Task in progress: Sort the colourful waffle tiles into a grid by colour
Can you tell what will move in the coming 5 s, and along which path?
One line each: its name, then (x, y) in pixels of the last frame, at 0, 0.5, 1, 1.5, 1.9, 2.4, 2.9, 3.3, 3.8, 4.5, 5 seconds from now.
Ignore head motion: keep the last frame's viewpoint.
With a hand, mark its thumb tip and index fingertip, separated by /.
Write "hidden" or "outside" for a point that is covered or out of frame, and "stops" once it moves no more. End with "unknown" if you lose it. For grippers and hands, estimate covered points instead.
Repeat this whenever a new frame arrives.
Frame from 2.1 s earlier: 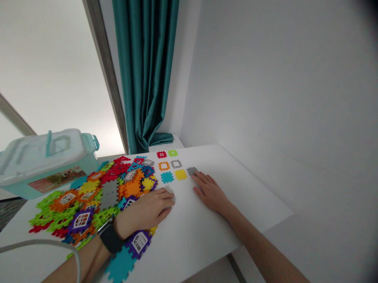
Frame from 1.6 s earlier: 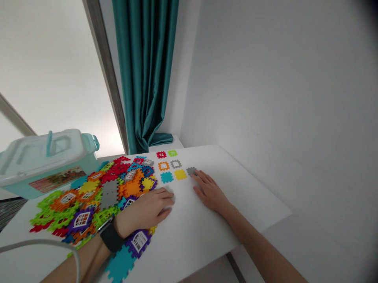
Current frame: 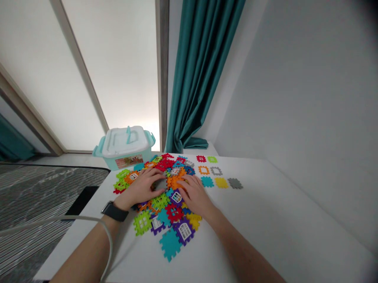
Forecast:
solid grey waffle tile: (161, 186) (161, 186) (163, 180) (170, 182) (174, 187) (175, 183) (178, 185) (178, 185) (178, 185) (177, 183) (180, 185)
left hand: (164, 190)/(167, 180) (163, 193)/(166, 181) (162, 182)/(165, 178) (166, 183)/(169, 183) (175, 191)/(175, 185) (173, 190)/(172, 181) (174, 193)/(174, 178) (174, 192)/(173, 180) (174, 193)/(173, 181) (174, 192)/(172, 180) (178, 194)/(175, 182)
right hand: (180, 189)/(176, 185) (180, 189)/(176, 185) (180, 190)/(175, 185) (179, 189)/(175, 181) (181, 187)/(178, 188) (183, 189)/(179, 185) (180, 192)/(180, 174) (180, 192)/(180, 175) (179, 192)/(180, 175) (181, 192)/(178, 179) (183, 193)/(180, 184)

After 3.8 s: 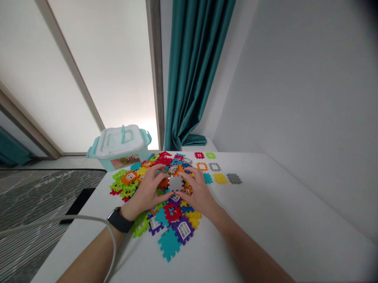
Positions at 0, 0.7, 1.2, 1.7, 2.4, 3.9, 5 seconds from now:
solid grey waffle tile: (176, 183) (175, 182) (178, 183) (188, 180) (227, 183) (235, 178) (234, 178)
left hand: (171, 191)/(170, 180) (171, 190)/(169, 179) (176, 193)/(172, 180) (182, 190)/(182, 176) (213, 207)/(215, 204) (219, 212)/(220, 209) (218, 212)/(220, 209)
right hand: (177, 191)/(177, 173) (179, 190)/(175, 178) (181, 191)/(177, 182) (190, 188)/(187, 182) (230, 191)/(227, 183) (237, 184)/(233, 179) (236, 184)/(232, 179)

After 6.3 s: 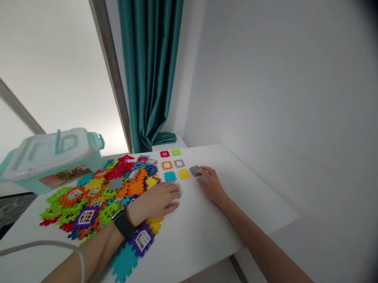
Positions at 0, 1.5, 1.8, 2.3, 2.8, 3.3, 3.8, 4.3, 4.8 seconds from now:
lime green four-pane waffle tile: (110, 211) (110, 211) (111, 212) (112, 212) (118, 195) (124, 195) (125, 192) stops
left hand: (177, 206)/(180, 202) (107, 202)/(107, 200) (108, 227)/(109, 204) (107, 227)/(107, 209) (113, 206)/(118, 190) (118, 206)/(123, 188) (117, 200)/(117, 190) (120, 196)/(117, 192) (114, 190)/(116, 196)
right hand: (200, 179)/(196, 174) (131, 201)/(126, 201) (130, 201)/(127, 201) (132, 202)/(127, 202) (132, 202)/(124, 194) (135, 200)/(127, 198) (134, 200)/(129, 196) (136, 192)/(132, 194) (133, 194)/(130, 178)

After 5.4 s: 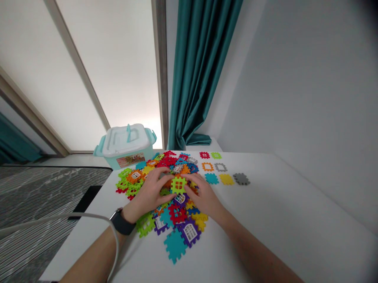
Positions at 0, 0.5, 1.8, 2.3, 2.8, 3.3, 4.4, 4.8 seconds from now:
lime green four-pane waffle tile: (178, 186) (178, 188) (178, 186) (177, 185) (176, 189) (178, 186) (191, 179) (205, 175)
left hand: (175, 193)/(175, 180) (173, 196)/(176, 180) (169, 192)/(175, 180) (169, 190)/(173, 183) (168, 189)/(175, 183) (173, 194)/(173, 181) (183, 188)/(185, 176) (199, 184)/(199, 172)
right hand: (185, 186)/(180, 177) (185, 196)/(179, 186) (183, 195)/(177, 188) (181, 195)/(178, 189) (182, 196)/(177, 191) (181, 194)/(178, 187) (192, 188)/(190, 181) (207, 183)/(204, 177)

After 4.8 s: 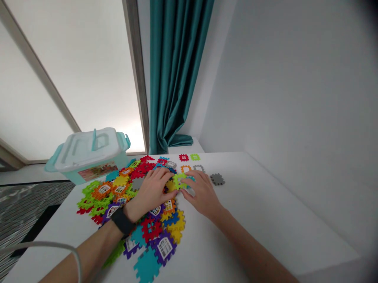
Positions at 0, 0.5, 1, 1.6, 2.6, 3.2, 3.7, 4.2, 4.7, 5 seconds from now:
lime green four-pane waffle tile: (180, 181) (199, 165) (198, 154) (196, 154) (197, 154) (194, 152) stops
left hand: (175, 191)/(175, 178) (183, 190)/(184, 185) (184, 192)/(185, 186) (182, 192)/(184, 187) (182, 191)/(184, 187) (171, 181)/(174, 176) (164, 171)/(165, 168) (161, 167)/(162, 165) (166, 159)/(166, 160) (166, 159)/(165, 165)
right hand: (183, 188)/(180, 183) (200, 173)/(199, 170) (200, 161)/(199, 159) (197, 160)/(197, 159) (197, 160)/(197, 159) (175, 170)/(174, 167) (173, 169)/(172, 166) (175, 164)/(174, 167) (176, 155)/(173, 157) (176, 156)/(173, 156)

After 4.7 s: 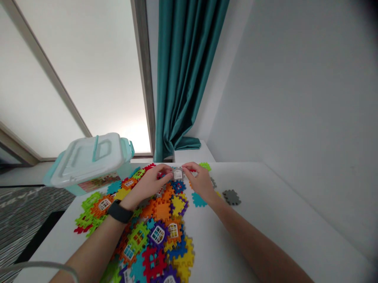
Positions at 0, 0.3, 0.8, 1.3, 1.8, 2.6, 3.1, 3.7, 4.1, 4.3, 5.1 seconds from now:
left hand: (173, 174)/(173, 174) (173, 173)/(171, 179) (172, 172)/(171, 178) (173, 178)/(173, 166) (175, 181)/(175, 166) (174, 183)/(174, 167) (173, 182)/(171, 168) (173, 183)/(174, 169) (174, 182)/(174, 167) (173, 182)/(174, 168) (173, 175)/(170, 184)
right hand: (184, 168)/(181, 169) (184, 170)/(181, 170) (178, 183)/(176, 176) (179, 180)/(178, 173) (179, 181)/(175, 178) (183, 174)/(185, 180) (181, 182)/(179, 176) (182, 181)/(180, 181) (182, 184)/(178, 176) (182, 182)/(178, 176) (183, 175)/(181, 179)

